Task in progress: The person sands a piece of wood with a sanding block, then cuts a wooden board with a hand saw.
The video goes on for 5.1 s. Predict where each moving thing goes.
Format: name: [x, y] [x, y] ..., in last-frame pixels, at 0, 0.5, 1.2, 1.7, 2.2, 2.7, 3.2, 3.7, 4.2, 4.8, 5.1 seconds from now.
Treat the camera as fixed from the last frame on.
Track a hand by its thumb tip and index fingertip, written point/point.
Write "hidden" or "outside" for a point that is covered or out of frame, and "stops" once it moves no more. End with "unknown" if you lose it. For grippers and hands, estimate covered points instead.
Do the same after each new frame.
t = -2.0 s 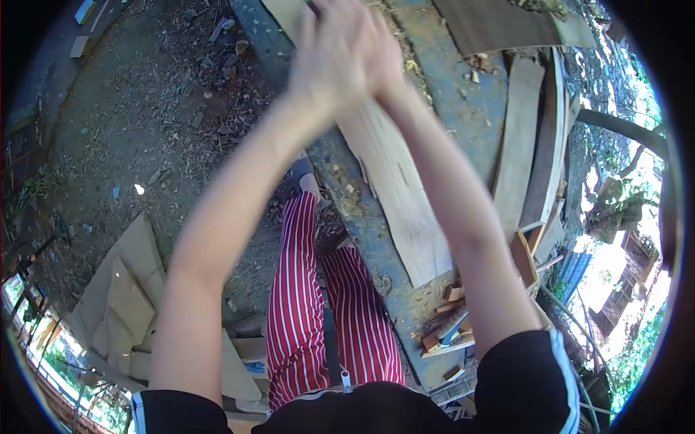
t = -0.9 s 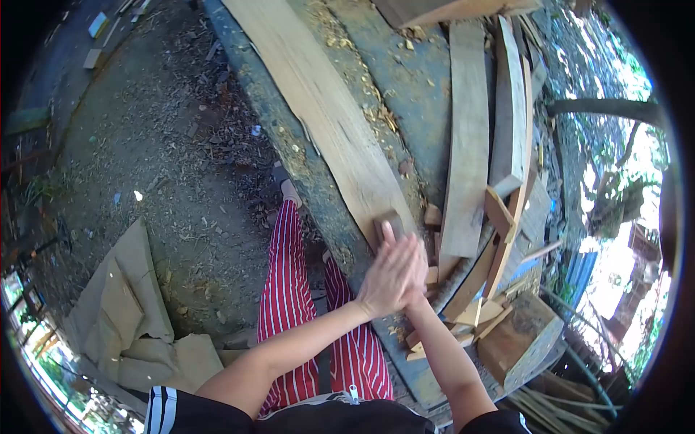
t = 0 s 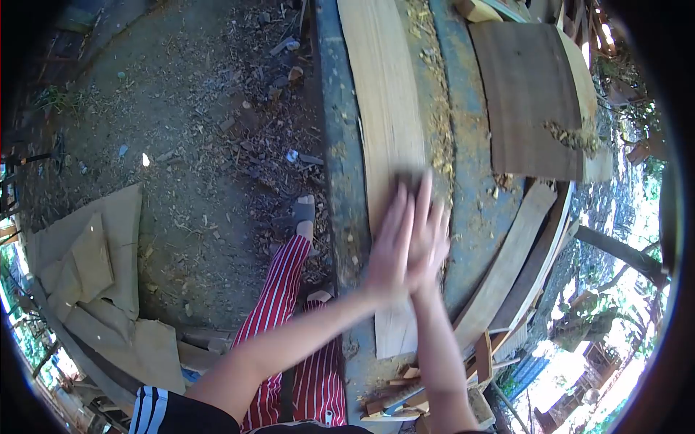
dark brown sanding block: [410, 190] [385, 89] [397, 263] [394, 335] [387, 198] [389, 290] [388, 342] [383, 15] [402, 201] [391, 208] outside
left hand: [430, 253]/[406, 201] [415, 142]/[382, 90] outside [398, 378]/[386, 346] [408, 258]/[380, 210] outside [392, 388]/[399, 362] [421, 44]/[388, 17] [424, 260]/[403, 213] [408, 266]/[387, 224] [385, 14]/outside
right hand: [402, 211]/[430, 177] [385, 111]/[406, 72] outside [383, 345]/[400, 327] [380, 217]/[402, 179] [358, 5]/outside [382, 353]/[394, 334] [387, 32]/[398, 8] [400, 215]/[420, 180] [386, 222]/[410, 189] [361, 6]/outside

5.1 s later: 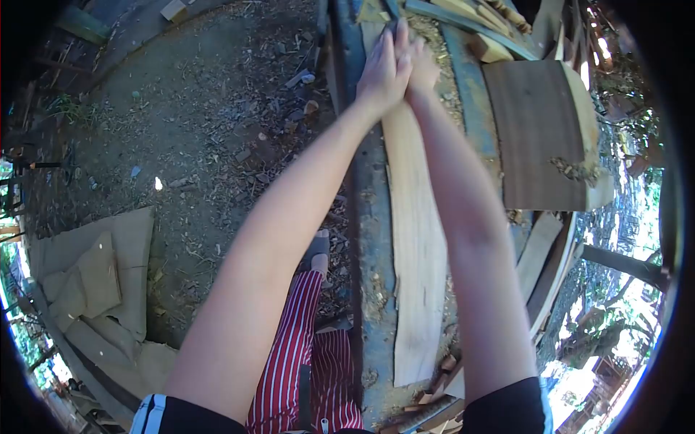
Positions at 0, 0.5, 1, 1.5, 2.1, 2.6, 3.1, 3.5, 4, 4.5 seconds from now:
dark brown sanding block: [391, 33] [416, 239] [412, 312] [410, 342] [406, 369] [418, 109] [422, 294] [409, 374] [408, 144] hidden
left hand: [412, 61]/[388, 32] [444, 296]/[426, 253] [425, 359]/[412, 328] [392, 35]/[369, 9] [412, 407]/[406, 379] [444, 155]/[418, 112] [444, 132]/[424, 86] [412, 412]/[415, 389] [439, 197]/[417, 148] [410, 69]/[383, 35]
right hand: [387, 49]/[400, 29] [417, 254]/[423, 226] [404, 326]/[424, 302] [368, 28]/[377, 9] [400, 374]/[415, 360] [413, 122]/[429, 94] [414, 112]/[425, 85] [399, 378]/[414, 362] [402, 160]/[416, 127] [377, 58]/[384, 32]

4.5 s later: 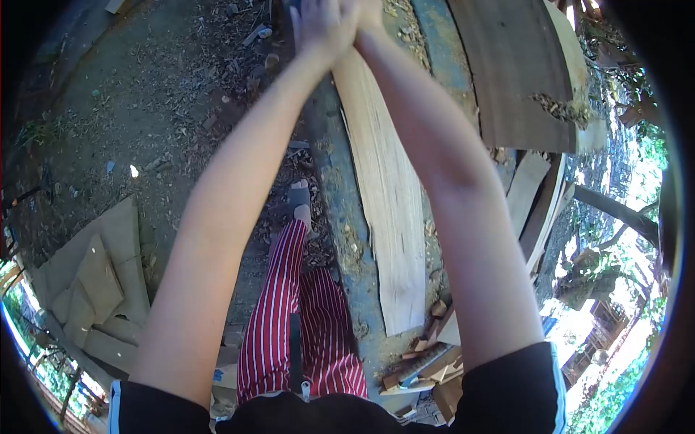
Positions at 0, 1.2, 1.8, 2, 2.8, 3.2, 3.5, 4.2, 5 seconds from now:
dark brown sanding block: hidden outside [409, 323] [412, 318] outside [411, 216] [401, 328] outside [405, 292]
left hand: [355, 6]/outside outside [416, 354]/[412, 332] [416, 353]/[414, 331] outside [428, 268]/[423, 229] [407, 365]/[406, 346] [343, 2]/outside [412, 333]/[406, 306]
right hand: [319, 1]/outside outside [401, 323]/[420, 309] [403, 322]/[420, 309] outside [407, 219]/[425, 189] [392, 334]/[408, 321] outside [399, 297]/[413, 276]

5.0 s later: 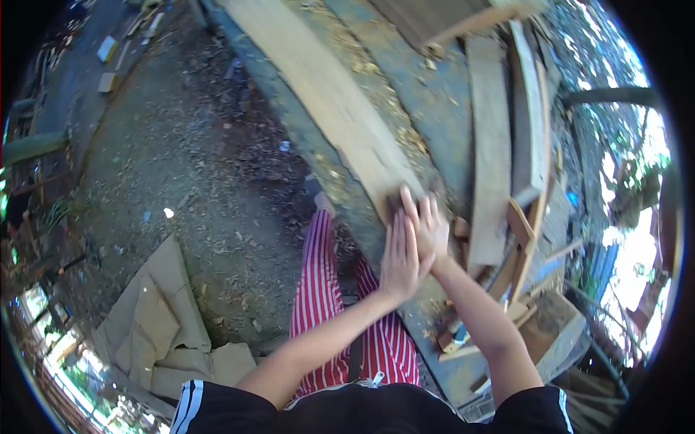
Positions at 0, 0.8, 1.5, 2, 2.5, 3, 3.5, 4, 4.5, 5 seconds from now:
dark brown sanding block: [403, 206] [265, 18] [344, 94] [429, 302] [431, 304] [429, 305] [428, 306] [469, 306] [451, 327] [451, 327]
long thin tapered wooden board: [342, 111] [342, 111] [342, 111] [342, 111] [333, 104] [312, 119] [306, 124] outside outside [165, 10]
left hand: [431, 253]/[405, 218] [283, 41]/[261, 27] [370, 130]/[340, 100] [415, 271]/[438, 246] [412, 260]/[443, 228] [419, 292]/[422, 287] [396, 281]/[408, 268] unknown
right hand: [403, 217]/[402, 186] [262, 33]/[266, 10] [343, 103]/[344, 72] [420, 307]/[444, 288] [420, 308]/[445, 290] [418, 308]/[443, 290] [417, 308]/[438, 290] [464, 300]/[483, 287] [510, 297]/[520, 294] [512, 294]/[528, 289]

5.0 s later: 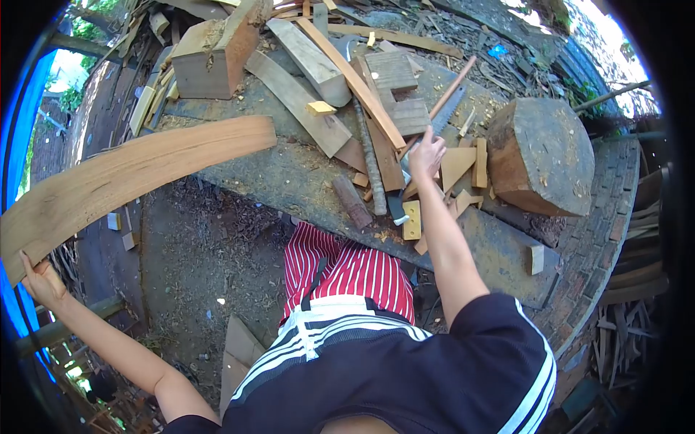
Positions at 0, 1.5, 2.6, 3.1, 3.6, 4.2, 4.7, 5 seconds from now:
long thin tapered wooden board: [130, 170] [128, 115] [122, 116] [115, 131] [113, 144] [117, 146] [123, 152] [122, 150]
long-handled curved machete: [364, 132] [330, 141] [276, 161] [249, 156] [185, 165] [252, 162] [274, 165] [272, 165]
left hand: [21, 254]/[19, 243] [13, 162]/[14, 157] unknown
right hand: [414, 148]/[425, 131] [340, 203]/[340, 172] [287, 181]/[283, 141] [268, 180]/[262, 139] [220, 184]/[204, 133] [265, 188]/[255, 146] [286, 187]/[278, 149] [286, 190]/[277, 151]

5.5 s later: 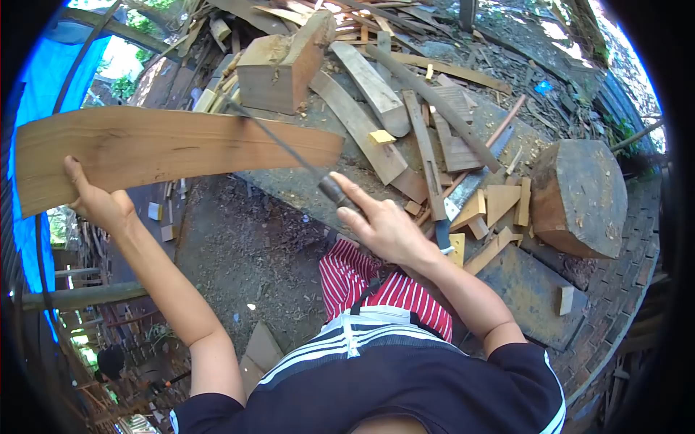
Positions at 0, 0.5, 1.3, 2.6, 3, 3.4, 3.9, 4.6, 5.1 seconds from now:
long thin tapered wooden board: [179, 143] [176, 152] [177, 160] [177, 157] [177, 159] [178, 152] [190, 139] [186, 135] [187, 130]
long-handled curved machete: [329, 188] [341, 191] [319, 193] [294, 193] [297, 188] [323, 179] [334, 178] [345, 167] [340, 164]
left hand: [68, 163]/[68, 155] [69, 176]/[66, 167] [71, 187]/[71, 178] [69, 179]/[68, 171] [71, 185]/[69, 176] [69, 177]/[69, 166] [65, 156]/[65, 144] [68, 148]/[69, 139] [71, 137]/[68, 130]
right hand: [341, 216]/[335, 173] [351, 213]/[346, 176] [338, 219]/[332, 179] [318, 215]/[310, 171] [321, 212]/[312, 170] [341, 205]/[336, 168] [354, 200]/[351, 167] [353, 180]/[351, 153] [353, 182]/[352, 154]

